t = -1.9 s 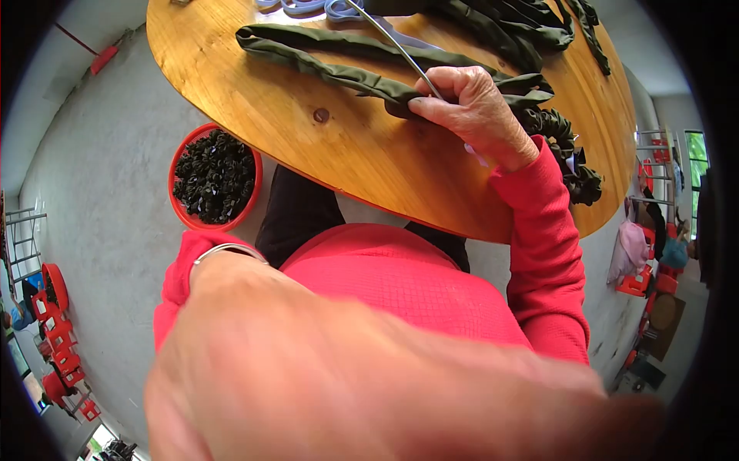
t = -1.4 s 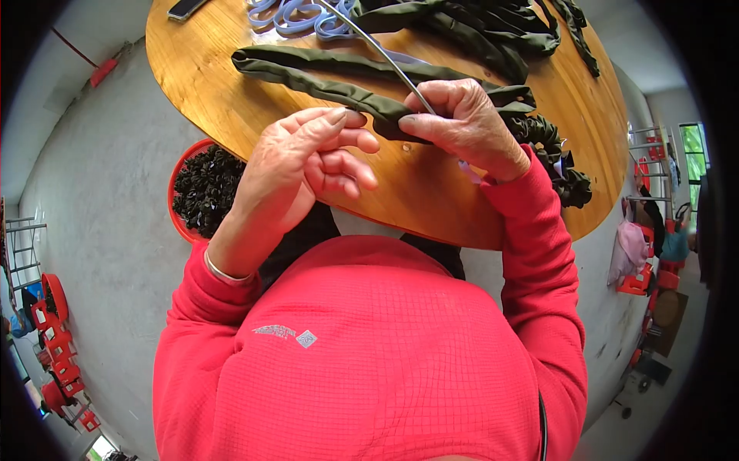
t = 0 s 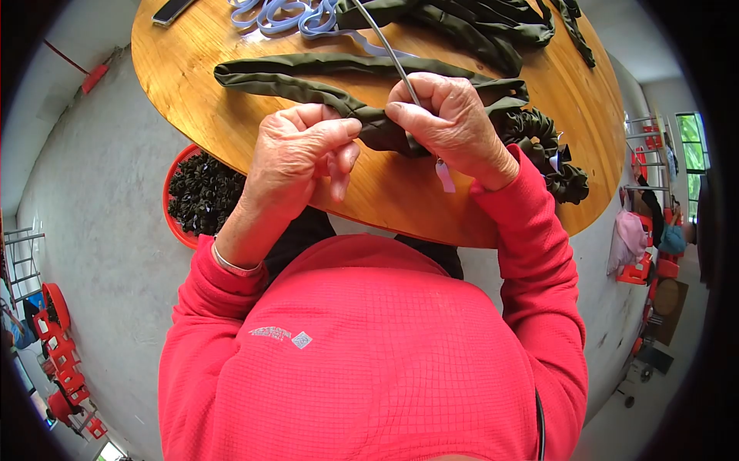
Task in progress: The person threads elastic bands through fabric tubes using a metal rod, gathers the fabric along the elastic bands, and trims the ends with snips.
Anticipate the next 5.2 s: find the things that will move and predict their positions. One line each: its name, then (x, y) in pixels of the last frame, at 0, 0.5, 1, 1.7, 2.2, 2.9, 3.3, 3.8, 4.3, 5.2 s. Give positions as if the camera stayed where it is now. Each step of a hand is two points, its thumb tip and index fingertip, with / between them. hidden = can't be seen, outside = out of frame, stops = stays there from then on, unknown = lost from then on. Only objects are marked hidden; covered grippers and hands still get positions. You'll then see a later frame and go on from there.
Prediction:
olive green fabric tube: (367, 118) (369, 120) (373, 118) (380, 104) (376, 104) (352, 116) (370, 115) (387, 102) (371, 98) (349, 75)
thin metal threading rod: (393, 58) (384, 62) (388, 60) (404, 58) (396, 68) (353, 75) (383, 67) (395, 58) (451, 39) (418, 136)
short lavender elastic band: (445, 176) (450, 173) (442, 178) (454, 172) (471, 179) (488, 181) (456, 183) (465, 182) (527, 193) (529, 263)
left hand: (354, 120)/(346, 145) (376, 143)/(364, 164) (357, 111)/(360, 133) (396, 146)/(384, 162) (373, 124)/(376, 145) (266, 76)/(292, 73) (338, 82)/(356, 95) (385, 121)/(384, 134) (335, 76)/(341, 90) (327, 79)/(330, 93)
right hand: (390, 108)/(393, 117) (381, 110)/(383, 114) (389, 106)/(391, 116) (398, 89)/(393, 100) (403, 118)/(410, 131) (411, 146)/(412, 151) (387, 130)/(390, 123) (399, 112)/(400, 124) (475, 106)/(459, 88) (474, 212)/(460, 182)

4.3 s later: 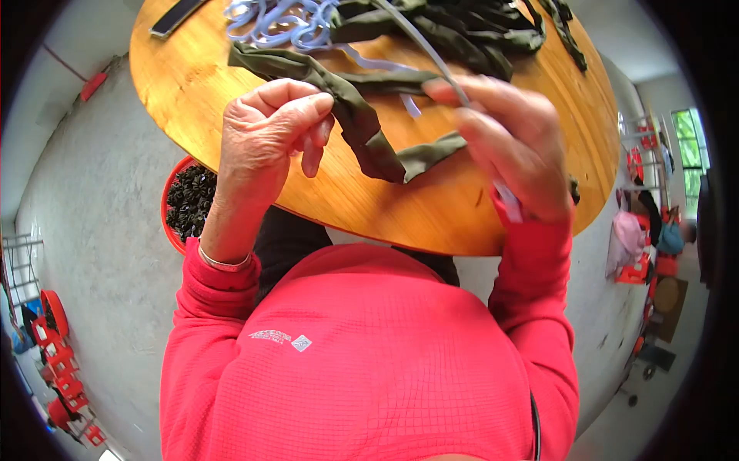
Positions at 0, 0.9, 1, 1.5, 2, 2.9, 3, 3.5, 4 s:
olive green fabric tube: (358, 115) (336, 95) (343, 100) (431, 130) (492, 100) (442, 187) (439, 178) (410, 146) (405, 146)
thin metal threading rod: (433, 55) (405, 150) (406, 155) hidden hidden hidden hidden hidden hidden
short lavender elastic band: (509, 203) (514, 270) (507, 265) hidden hidden hidden hidden (475, 188) hidden
left hand: (323, 95)/(329, 108) (315, 99)/(318, 112) (335, 116)/(338, 129) (389, 194)/(407, 171) (334, 36)/(349, 9) (355, 174)/(358, 158) (371, 176)/(377, 161) (332, 133)/(326, 129) (325, 149)/(323, 143)
right hand: (457, 121)/(442, 104) (459, 223)/(446, 194) (448, 218)/(435, 184) (472, 227)/(472, 193) (563, 250)/(568, 227) (499, 259)/(502, 228) (481, 240)/(481, 205) (471, 179)/(466, 199) (466, 186)/(465, 166)

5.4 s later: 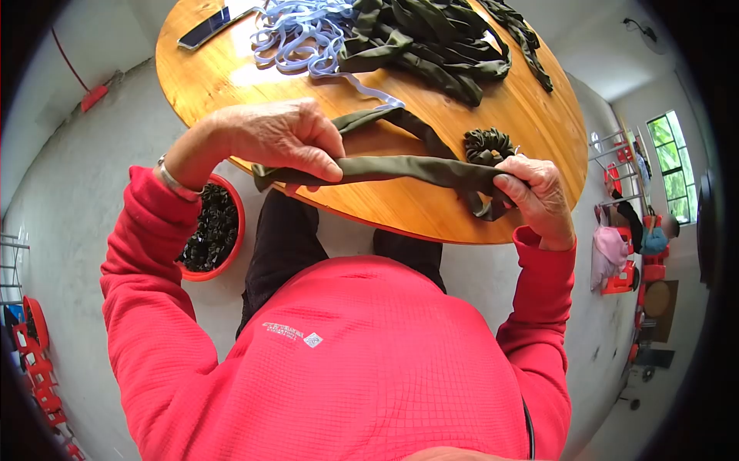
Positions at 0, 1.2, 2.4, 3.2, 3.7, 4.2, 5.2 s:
olive green fabric tube: (404, 168) (414, 149) (449, 94) (441, 118) (429, 134) (432, 120) (423, 124)
left hand: (336, 173)/(329, 179) (331, 134)/(319, 132) outside (424, 117)/(421, 111) (395, 128)/(378, 120) (355, 109)/(341, 104) (360, 120)/(361, 124)
right hand: (495, 179)/(494, 184) (471, 173)/(474, 172) (598, 124)/(587, 124) (455, 127)/(461, 134) (463, 160)/(470, 158) (485, 153)/(482, 155) (527, 160)/(525, 170)

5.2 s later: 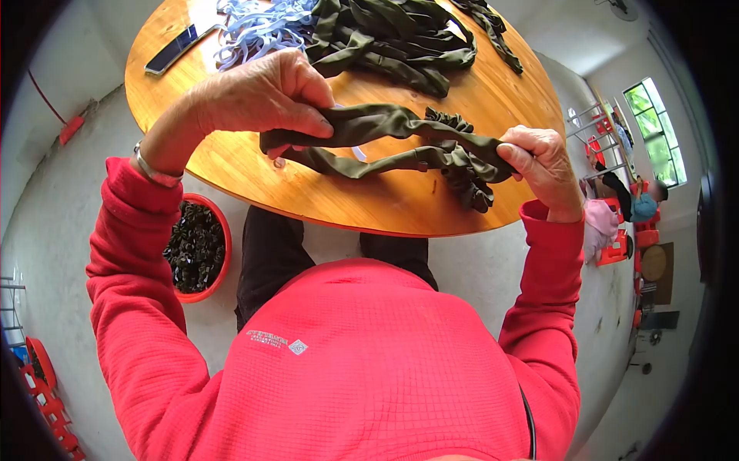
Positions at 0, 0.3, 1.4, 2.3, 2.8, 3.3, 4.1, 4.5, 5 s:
olive green fabric tube: (387, 124) (402, 140) (383, 116) (396, 133) (400, 137) (403, 78) (418, 123) (406, 99) (397, 123)
gathered green scrunchies with binder clip: (464, 173) (464, 173) (435, 186) (424, 194) (390, 194) (366, 188) (378, 190) (359, 173) (332, 178)
left hand: (322, 130)/(324, 133) (367, 139)/(377, 138) (352, 123)/(347, 131) (355, 131)/(363, 134) (377, 132)/(388, 133) (363, 47)/(353, 71) (342, 109)/(343, 110) (365, 95)/(349, 106) (369, 119)/(351, 118)
right hand: (498, 147)/(498, 157) (447, 149)/(453, 156) (450, 114)/(450, 81) (466, 145)/(466, 149) (418, 141)/(420, 132) (450, 103)/(449, 103) (469, 146)/(461, 142) (445, 118)/(446, 87) (422, 127)/(426, 124)

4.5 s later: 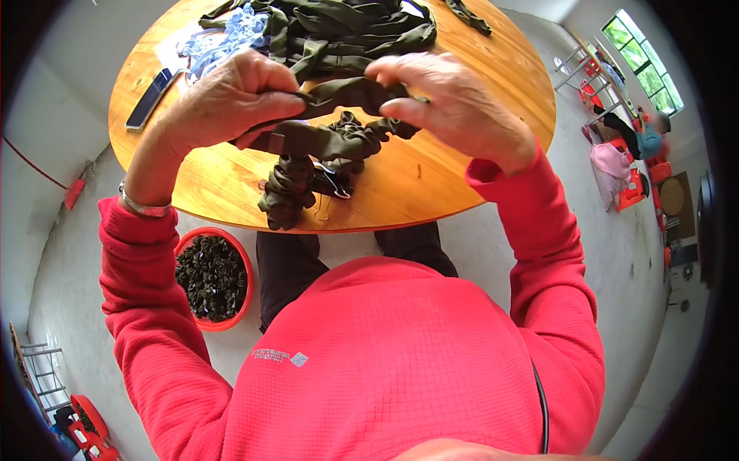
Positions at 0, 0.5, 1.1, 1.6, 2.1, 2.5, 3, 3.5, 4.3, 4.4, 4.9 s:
olive green fabric tube: (344, 98) (343, 123) (350, 130) (357, 125) (359, 120) (369, 125) (370, 137) (373, 148) (354, 127) (353, 123) (354, 137)
gathered green scrunchies with binder clip: (300, 184) (289, 192) (283, 194) (290, 195) (294, 181) (293, 185) (297, 189) (308, 187) (303, 171) (302, 167) (293, 177)
left hand: (304, 107)/(293, 121) (313, 128)/(298, 131) (303, 124)/(288, 134) (297, 110)/(305, 119) (324, 121)/(329, 118) (327, 124)/(335, 126) (345, 138)/(350, 135) (338, 148)/(346, 147) (318, 102)/(354, 119) (310, 109)/(346, 122) (323, 120)/(335, 131)
right hand: (387, 104)/(382, 73) (368, 119)/(374, 115) (400, 122)/(394, 96) (412, 118)/(430, 131) (389, 122)/(381, 124) (418, 117)/(409, 114) (396, 144)/(384, 132) (410, 138)/(402, 135) (391, 124)/(381, 124) (391, 123)/(380, 122) (397, 130)/(390, 128)

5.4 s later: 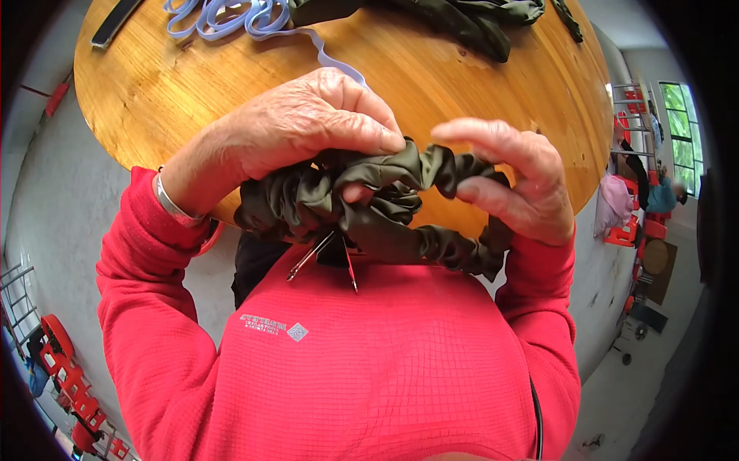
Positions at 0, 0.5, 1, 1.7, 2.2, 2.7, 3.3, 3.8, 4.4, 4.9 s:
olive green fabric tube: (421, 171) (417, 189) (400, 197) (403, 212) (405, 227) (398, 226) (397, 244) (399, 246) (397, 248) (397, 253)
gathered green scrunchies with binder clip: (303, 204) (319, 227) (279, 246) (292, 250) (302, 257) (291, 280) (293, 273) (297, 269) stops
left hand: (401, 143)/(396, 167) (366, 155)/(385, 160) (333, 228)/(371, 177) (385, 193)/(384, 196) (394, 205)/(391, 202) (319, 232)/(376, 195) (362, 237)/(367, 229) (372, 225)/(370, 227) (355, 238)/(366, 236) (363, 234)/(365, 227)
right hand: (456, 170)/(447, 147) (460, 195)/(447, 190) (472, 202)/(461, 193) (443, 216)/(429, 182) (420, 228)/(405, 199) (436, 220)/(432, 207) (428, 240)/(426, 225) (412, 239)/(396, 217) (420, 251)/(406, 232) (417, 247)/(398, 236)

